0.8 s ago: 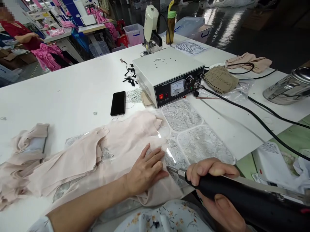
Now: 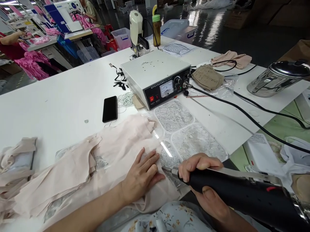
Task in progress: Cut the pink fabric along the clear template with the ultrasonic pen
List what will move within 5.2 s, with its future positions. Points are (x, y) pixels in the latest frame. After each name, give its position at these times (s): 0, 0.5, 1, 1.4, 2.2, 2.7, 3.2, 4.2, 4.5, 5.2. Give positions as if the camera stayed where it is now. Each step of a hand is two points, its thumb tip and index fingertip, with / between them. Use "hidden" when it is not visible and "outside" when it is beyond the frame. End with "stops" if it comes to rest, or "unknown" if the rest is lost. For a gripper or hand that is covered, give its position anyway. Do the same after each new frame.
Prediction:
black ultrasonic cutting pen: (237, 193) (233, 192) (233, 190) (226, 184) (225, 178) (225, 181) (227, 179) (221, 171) (243, 173) (230, 155)
sheer pink fabric piece: (114, 180) (113, 181) (114, 180) (114, 179) (114, 179) (113, 179) (114, 178) (115, 179) (109, 185) (105, 201)
left hand: (163, 175)/(156, 174) (164, 175)/(156, 174) (164, 175)/(156, 174) (164, 175)/(156, 174) (163, 175)/(156, 174) (163, 175)/(156, 174) (163, 175)/(156, 175) (163, 176)/(156, 174) (152, 173)/(152, 170) (146, 187)/(144, 192)
right hand: (207, 184)/(201, 171) (202, 182)/(199, 171) (200, 180)/(197, 172) (196, 175)/(195, 168) (196, 172)/(194, 166) (195, 174)/(194, 168) (194, 171)/(193, 165) (189, 163)/(190, 159) (216, 164)/(213, 154) (215, 162)/(210, 151)

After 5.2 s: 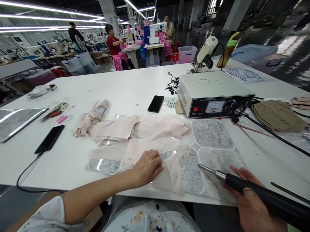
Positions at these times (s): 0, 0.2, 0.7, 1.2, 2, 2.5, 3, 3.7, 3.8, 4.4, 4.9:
black ultrasonic cutting pen: (266, 198) (283, 224) stops
sheer pink fabric piece: (133, 155) (133, 155) (128, 152) (121, 138) (126, 156) (122, 140) (123, 128) (114, 127) stops
sheer pink fabric piece: hidden hidden hidden hidden hidden (141, 155) (141, 155) (142, 161) (143, 160) (147, 162) (144, 162)
left hand: (160, 167)/(159, 169) (158, 168)/(157, 171) (141, 177)/(143, 175) (101, 140)/(106, 142) (103, 160)/(110, 161) (91, 143)/(98, 143) (102, 123)/(106, 123) (126, 163)/(126, 169) (133, 165)/(136, 169) (155, 165)/(163, 166) (162, 167)/(170, 167)
right hand: (242, 190)/(240, 179) (206, 195)/(203, 192) (158, 172)/(156, 177) (135, 142)/(127, 142) (141, 172)/(135, 172) (132, 143)/(136, 146) (137, 116)/(141, 113) (179, 169)/(174, 164) (183, 170)/(179, 168) (198, 174)/(193, 170) (187, 167)/(184, 169)

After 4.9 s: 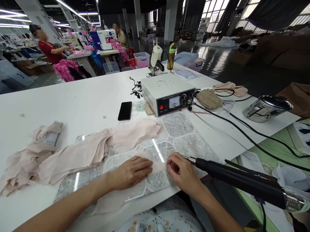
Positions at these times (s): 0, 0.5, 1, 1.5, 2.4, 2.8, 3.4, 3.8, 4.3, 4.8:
black ultrasonic cutting pen: (235, 179) (235, 179) (235, 179) (235, 179) (238, 170) (237, 174) (226, 168) (224, 167) (221, 166) (216, 163)
sheer pink fabric piece: (128, 180) (128, 184) (128, 194) (123, 188) (127, 183) (127, 183) (126, 185) stops
left hand: (148, 175)/(155, 171) (147, 176)/(153, 172) (149, 179)/(152, 176) (146, 173)/(155, 172) (156, 175)/(165, 171) stops
right hand: (169, 163)/(168, 166) (166, 162)/(168, 166) (167, 168)/(171, 170) (187, 171)/(188, 173) (225, 162)/(223, 152) (235, 169)/(225, 157) (222, 168)/(216, 158) (220, 166)/(213, 158) (217, 165)/(212, 159) (210, 161)/(207, 157)

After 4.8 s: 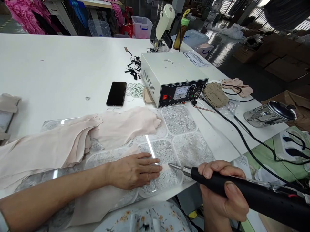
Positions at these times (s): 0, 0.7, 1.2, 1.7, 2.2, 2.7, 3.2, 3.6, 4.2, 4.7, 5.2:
black ultrasonic cutting pen: (240, 189) (245, 198) (229, 196) (227, 192) (230, 204) (236, 198) (236, 197) (234, 201) (229, 202) (239, 205) (259, 194)
sheer pink fabric piece: (114, 192) (110, 193) (109, 193) (109, 193) (109, 194) (108, 193) (109, 193) (109, 193) (109, 193) (107, 198) (128, 187)
left hand: (151, 184)/(161, 177) (147, 182)/(157, 176) (146, 182)/(156, 176) (146, 182)/(156, 175) (146, 181)/(156, 176) (147, 182)/(155, 175) (147, 183)/(156, 173) (147, 183)/(156, 173) (147, 183)/(156, 172) (143, 179)/(151, 175) (154, 168)/(164, 169)
right hand: (228, 182)/(223, 175) (231, 189)/(226, 179) (219, 186)/(214, 176) (212, 181)/(209, 175) (219, 193)/(212, 184) (224, 188)/(218, 179) (222, 187)/(217, 178) (222, 191)/(216, 182) (217, 191)/(212, 185) (218, 188)/(217, 179) (229, 174)/(228, 165)

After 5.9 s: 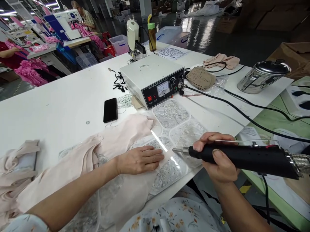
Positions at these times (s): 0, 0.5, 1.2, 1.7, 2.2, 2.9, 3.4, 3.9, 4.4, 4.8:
black ultrasonic cutting pen: (235, 157) (234, 158) (233, 157) (227, 167) (223, 167) (220, 169) (215, 169) (211, 170) (210, 173) (205, 173)
left hand: (156, 167)/(158, 164) (157, 166)/(156, 166) (156, 164)/(156, 168) (157, 164)/(158, 170) (157, 165)/(158, 170) (157, 164)/(159, 171) (157, 165)/(158, 172) (157, 164)/(159, 170) (157, 166)/(157, 173) (157, 167)/(156, 172)
right hand: (214, 149)/(212, 140) (214, 150)/(212, 141) (216, 152)/(212, 141) (216, 163)/(209, 151) (209, 162)/(204, 153) (205, 166)/(200, 157) (200, 166)/(196, 158) (196, 167)/(192, 159) (197, 168)/(192, 160) (192, 170)/(188, 162)

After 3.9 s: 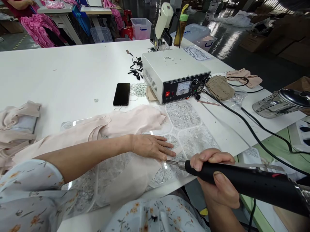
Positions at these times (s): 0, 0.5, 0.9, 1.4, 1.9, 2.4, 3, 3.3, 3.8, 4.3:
black ultrasonic cutting pen: (235, 179) (234, 181) (228, 180) (228, 182) (248, 192) (278, 204) (272, 217) (260, 196) (244, 180) (237, 170)
sheer pink fabric piece: (137, 171) (136, 173) (135, 173) (135, 173) (134, 175) (134, 177) (130, 180) (132, 183) (138, 173) (139, 172)
left hand: (161, 159)/(161, 164) (160, 161)/(160, 167) (160, 161)/(159, 166) (160, 161)/(158, 165) (161, 160)/(160, 162) (157, 179)/(165, 171) (154, 170)/(162, 165) (156, 172)/(164, 163) (163, 147)/(163, 147) (164, 147)/(164, 148)
right hand: (217, 172)/(213, 163) (218, 174)/(213, 165) (211, 174)/(208, 166) (211, 175)/(207, 167) (237, 184)/(229, 173) (264, 193)/(260, 181) (251, 199)/(242, 186) (247, 185)/(240, 174) (230, 170)/(228, 162) (225, 162)/(220, 153)

